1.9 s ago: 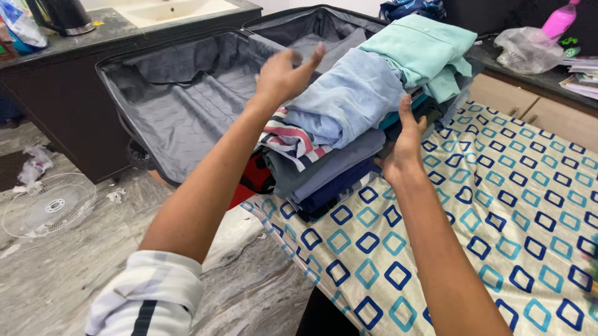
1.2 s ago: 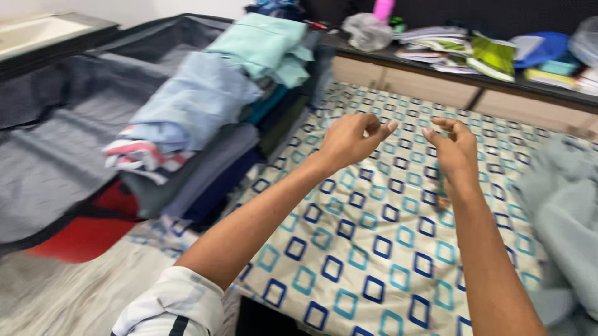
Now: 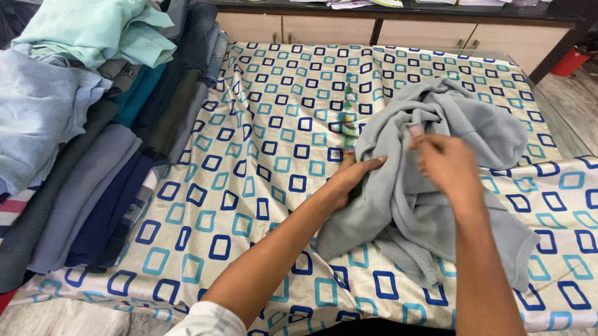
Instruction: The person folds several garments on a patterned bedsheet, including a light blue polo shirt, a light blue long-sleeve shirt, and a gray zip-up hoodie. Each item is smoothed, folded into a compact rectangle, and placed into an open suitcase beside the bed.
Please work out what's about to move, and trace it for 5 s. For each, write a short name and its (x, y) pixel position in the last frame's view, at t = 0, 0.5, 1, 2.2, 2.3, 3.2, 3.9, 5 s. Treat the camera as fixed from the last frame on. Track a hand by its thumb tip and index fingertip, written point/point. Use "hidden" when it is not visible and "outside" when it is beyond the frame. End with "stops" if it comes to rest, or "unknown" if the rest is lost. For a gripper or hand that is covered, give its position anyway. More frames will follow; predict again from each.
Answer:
gray zip-up hoodie: (435, 173) (439, 183) (441, 182) (328, 166) (322, 170) (342, 179) (317, 247) (359, 244)
left hand: (384, 158)/(376, 157) (393, 182)/(377, 165) (396, 160)/(400, 142) (235, 65)/(220, 29) (224, 44)/(214, 17) (220, 136)/(199, 101) (295, 101)/(295, 69) (283, 182)/(300, 161)
right hand: (412, 140)/(416, 145) (479, 173)/(498, 160) (444, 132)/(473, 116) (443, 114)/(450, 110) (440, 123)/(447, 121) (470, 137)/(473, 114) (289, 173)/(339, 133) (452, 157)/(445, 145)

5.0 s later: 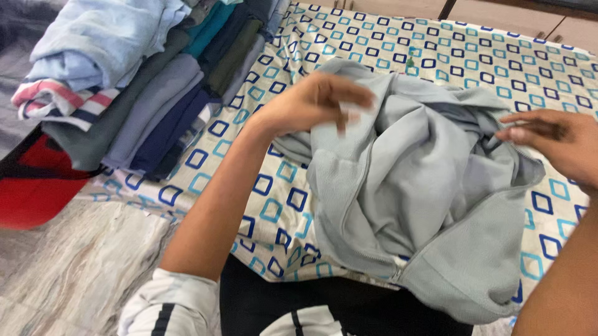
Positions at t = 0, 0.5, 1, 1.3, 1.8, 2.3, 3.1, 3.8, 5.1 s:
gray zip-up hoodie: (416, 187) (413, 173) (416, 179) (418, 160) (400, 150) (409, 171) (425, 155) (411, 167) (431, 108)
left hand: (350, 122)/(369, 105) (357, 72)/(358, 48) (374, 106)/(389, 90) (344, 88)/(372, 61) (336, 55)/(333, 17) (386, 101)/(394, 70) (378, 113)/(367, 79) (335, 86)/(322, 54) (315, 136)/(323, 115)
right hand: (515, 135)/(509, 123) (474, 126)/(474, 114) (475, 124)/(479, 104) (505, 95)/(497, 85) (470, 58)/(477, 58) (469, 144)/(469, 135) unknown

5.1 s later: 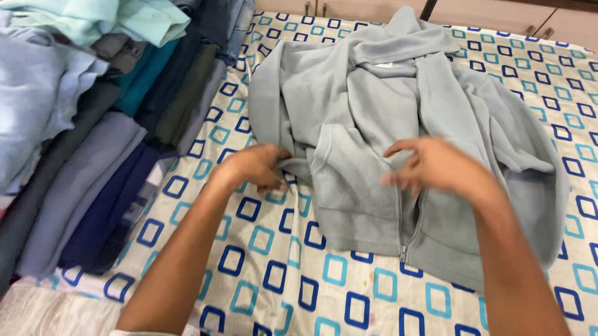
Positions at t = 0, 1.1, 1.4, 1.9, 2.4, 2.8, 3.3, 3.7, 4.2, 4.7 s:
gray zip-up hoodie: (402, 149) (376, 173) (366, 192) (380, 177) (374, 164) (378, 179) (386, 195) (381, 178) (376, 168) (385, 167)
left hand: (278, 186)/(286, 157) (263, 136)/(261, 115) (228, 209)/(214, 183) (270, 231)/(259, 184) (207, 217)/(214, 202) (220, 207)/(226, 197) (224, 193)/(231, 182) (341, 85)/(345, 76) (316, 84)/(300, 55) (316, 83)/(306, 54)
right hand: (387, 183)/(389, 159) (436, 147)/(434, 140) (409, 243)/(431, 196) (502, 248)/(495, 224) (582, 239)/(565, 221) (557, 238)/(532, 224) (562, 245)/(550, 208) (448, 108)/(445, 106) (355, 81)/(358, 82) (458, 86)/(466, 76)

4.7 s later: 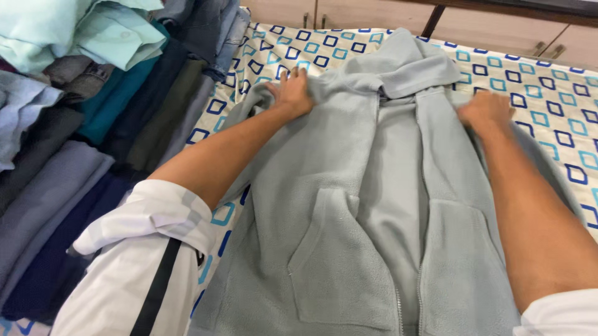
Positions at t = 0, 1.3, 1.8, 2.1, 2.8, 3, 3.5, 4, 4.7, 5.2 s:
gray zip-up hoodie: (383, 196) (382, 204) (374, 189) (381, 203) (379, 225) (380, 220) (376, 222) (377, 221) (384, 201) (388, 238)
left hand: (310, 103)/(299, 72) (371, 176)/(371, 169) (450, 301)/(448, 250) (447, 299)/(444, 242) outside outside (322, 304)/(316, 259) (212, 272)/(206, 247) outside/(188, 331) outside
right hand: (465, 110)/(473, 99) (516, 225)/(535, 229) outside/(597, 192) unknown

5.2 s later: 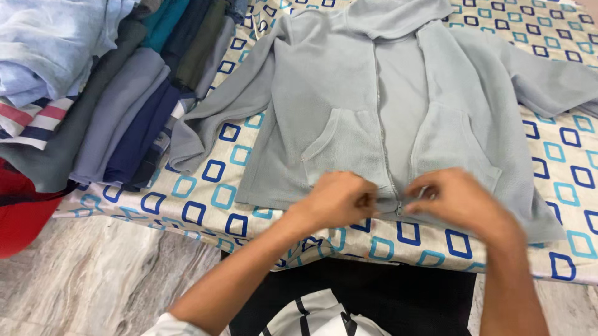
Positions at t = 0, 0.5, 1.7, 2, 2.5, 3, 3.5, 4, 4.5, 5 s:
gray zip-up hoodie: (397, 112) (392, 112) (393, 119) (389, 119) (394, 120) (395, 120) (395, 101) (386, 103) (386, 100) (369, 88)
left hand: (372, 217)/(365, 208) (388, 217)/(393, 199) (391, 209)/(398, 204) (391, 217)/(396, 211) (396, 215)/(399, 210) (395, 233)/(402, 228) (303, 127)/(292, 106) (261, 87)/(249, 65) (290, 97)/(275, 104) (269, 150)/(249, 129)
right hand: (408, 207)/(412, 191) (403, 207)/(403, 197) (404, 191)/(403, 195) (401, 195)/(403, 193) (411, 188)/(411, 190) (403, 195)/(405, 190) (372, 143)/(377, 125) (370, 69)/(380, 51) (387, 62)/(384, 55) (379, 68)/(406, 41)

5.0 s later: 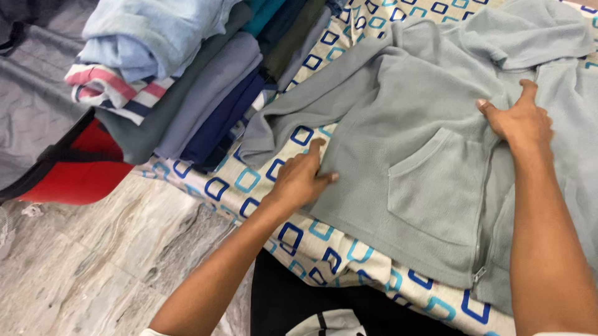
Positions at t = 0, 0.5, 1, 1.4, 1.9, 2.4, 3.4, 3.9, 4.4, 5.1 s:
gray zip-up hoodie: (467, 135) (469, 150) (487, 156) (491, 174) (487, 172) (490, 170) (502, 192) (497, 186) (518, 188) (434, 177)
left hand: (336, 172)/(321, 143) (318, 184)/(309, 155) (290, 115)/(284, 90) (439, 117)/(453, 77) (397, 132)/(388, 122) (419, 131)/(396, 96) (382, 240)/(387, 176) (374, 211)/(390, 210) (390, 156)/(365, 125) (594, 171)/outside
right hand: (481, 111)/(526, 90) (479, 162)/(495, 137) (440, 156)/(447, 136) (508, 94)/(452, 104) (484, 150)/(479, 93) (467, 172)/(467, 136) (433, 271)/(430, 217) (473, 235)/(447, 201) (511, 194)/(506, 177) outside

